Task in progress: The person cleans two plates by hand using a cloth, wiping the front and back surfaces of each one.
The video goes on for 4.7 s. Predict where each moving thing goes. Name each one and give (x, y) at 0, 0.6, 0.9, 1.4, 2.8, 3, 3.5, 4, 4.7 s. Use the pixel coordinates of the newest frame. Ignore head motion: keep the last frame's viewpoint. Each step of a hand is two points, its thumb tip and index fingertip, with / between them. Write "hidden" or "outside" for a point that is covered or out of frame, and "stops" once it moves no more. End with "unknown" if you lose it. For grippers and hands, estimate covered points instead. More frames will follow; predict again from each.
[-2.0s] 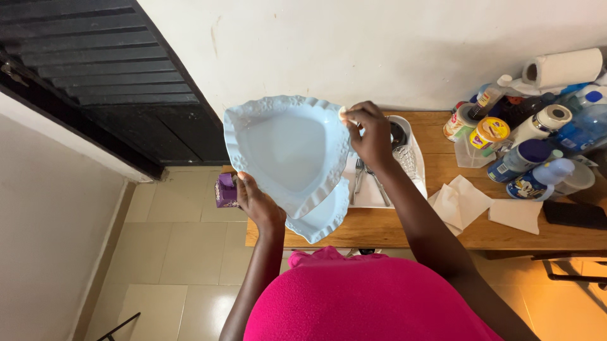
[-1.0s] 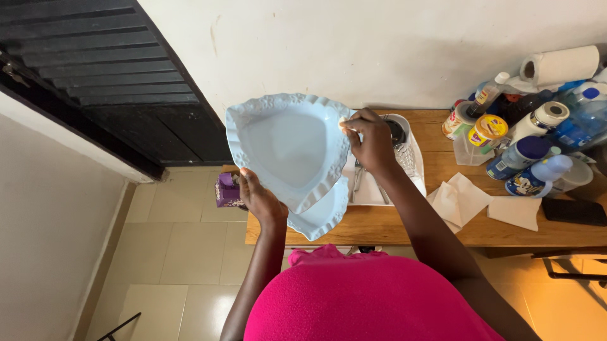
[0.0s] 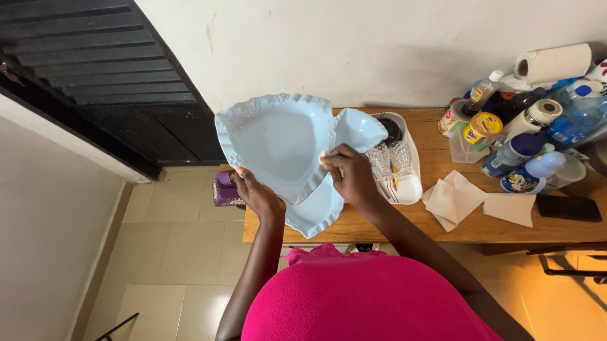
large light blue scalloped plate: (277, 144) (275, 149) (279, 147) (289, 152) (295, 153) (294, 151) (293, 147) (278, 141) (272, 139)
small crumpled white wiping cloth: (322, 156) (316, 166) (330, 144) (335, 136) (329, 150) (327, 164) (301, 182) (318, 169) (320, 154)
left hand: (238, 169)/(245, 158) (233, 173)/(235, 166) (237, 169)/(246, 157) (246, 171)/(259, 162) (254, 167)/(271, 169) (252, 167)/(270, 170) (246, 168)/(260, 158) (238, 169)/(238, 160) (234, 171)/(235, 166)
right hand: (326, 166)/(322, 160) (321, 176)/(317, 169) (334, 153)/(328, 147) (347, 142)/(335, 135) (341, 160)/(329, 155) (337, 170)/(327, 165) (314, 190)/(302, 188) (327, 180)/(319, 175) (327, 164)/(319, 156)

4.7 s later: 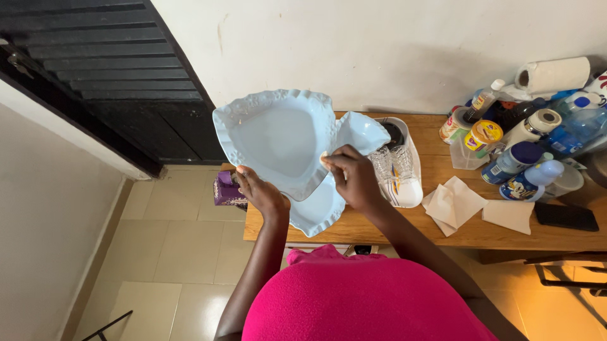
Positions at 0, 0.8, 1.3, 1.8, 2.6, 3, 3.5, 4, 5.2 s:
large light blue scalloped plate: (277, 140) (277, 144) (277, 146) (280, 145) (298, 149) (301, 150) (328, 156) (320, 161) (306, 150)
small crumpled white wiping cloth: (324, 156) (318, 167) (316, 172) (314, 170) (318, 177) (308, 165) (294, 151) (317, 127) (319, 178)
left hand: (239, 170)/(239, 166) (239, 168)/(244, 160) (240, 169)/(238, 169) (248, 167)/(245, 165) (263, 167)/(264, 159) (262, 168)/(272, 160) (281, 171)/(278, 166) (280, 173)/(281, 164) (272, 168)/(277, 157)
right hand: (331, 166)/(324, 158) (323, 176)/(317, 170) (321, 181)/(316, 174) (318, 178)/(314, 173) (321, 176)/(317, 172) (316, 187)/(306, 185) (294, 153)/(287, 149) (318, 130)/(315, 129) (337, 179)/(332, 178)

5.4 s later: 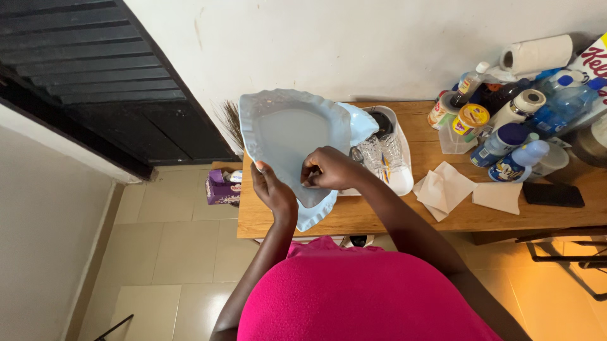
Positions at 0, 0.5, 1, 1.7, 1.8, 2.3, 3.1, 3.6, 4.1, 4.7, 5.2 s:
large light blue scalloped plate: (294, 142) (290, 142) (290, 143) (298, 142) (301, 139) (325, 147) (319, 154) (308, 166) (299, 163) (303, 165) (306, 169)
small crumpled white wiping cloth: (309, 179) (292, 178) (303, 203) (342, 175) (354, 165) hidden hidden hidden hidden (325, 102) (292, 127)
left hand: (259, 163)/(265, 153) (251, 167)/(259, 156) (251, 166)/(249, 162) (255, 165)/(259, 154) (259, 161)/(265, 152) (283, 166)/(286, 157) (313, 180)/(327, 182) (262, 175)/(293, 164) (241, 176)/(260, 159) (251, 176)/(265, 164) (254, 173)/(273, 160)
right hand: (310, 186)/(306, 181) (290, 182)/(285, 180) (307, 209)/(305, 207) (350, 179)/(346, 176) (364, 165)/(361, 162) (365, 134)/(349, 131) (327, 130)/(318, 130) (339, 120)/(327, 120) (334, 111)/(331, 118) (326, 90)/(327, 79) (291, 136)/(293, 130)

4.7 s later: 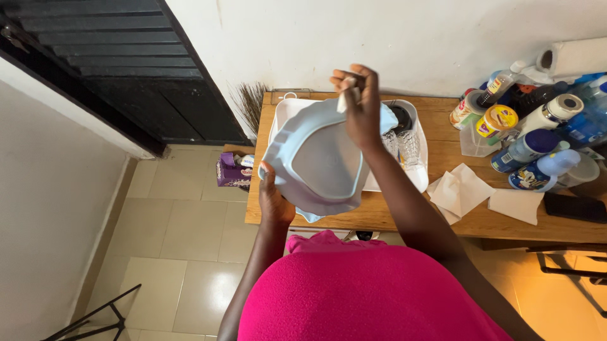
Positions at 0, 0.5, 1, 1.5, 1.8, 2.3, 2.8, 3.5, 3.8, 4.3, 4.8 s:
large light blue scalloped plate: (318, 158) (321, 163) (324, 159) (321, 158) (324, 156) (321, 159) (323, 157) (325, 157) (323, 154) (324, 151) (300, 145)
small crumpled white wiping cloth: (347, 93) (310, 118) (285, 151) (332, 114) (287, 150) (338, 107) (291, 133) (287, 140) (276, 163) (273, 160) (298, 188)
left hand: (264, 166)/(279, 154) (268, 163)/(287, 151) (273, 160)/(292, 155) (274, 163)/(294, 158) (271, 161)/(291, 160) (270, 163)/(291, 158) (262, 160)/(286, 168) (259, 160)/(290, 155) (252, 159)/(289, 155) (249, 155)/(282, 156) (226, 153)/(260, 133)
right hand: (349, 81)/(352, 68) (309, 127)/(311, 121) (294, 170)/(289, 163) (336, 122)/(333, 115) (297, 162)/(295, 154) (342, 117)/(337, 111) (298, 145)/(296, 139) (297, 150)/(291, 143) (292, 179)/(282, 170) (285, 180)/(278, 171) (310, 204)/(298, 195)

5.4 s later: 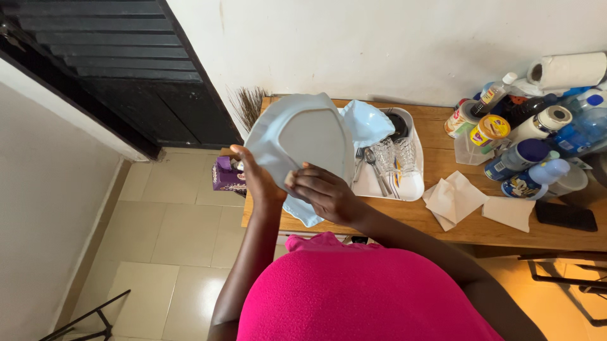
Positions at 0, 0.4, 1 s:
large light blue scalloped plate: (302, 148) (312, 157) (302, 149)
small crumpled white wiping cloth: (289, 178) (279, 144) (294, 171)
left hand: (232, 152)/(258, 136) (251, 151)/(283, 143) (237, 152)/(266, 138)
right hand: (308, 194)/(290, 187) (291, 157)/(280, 149) (307, 184)/(298, 179)

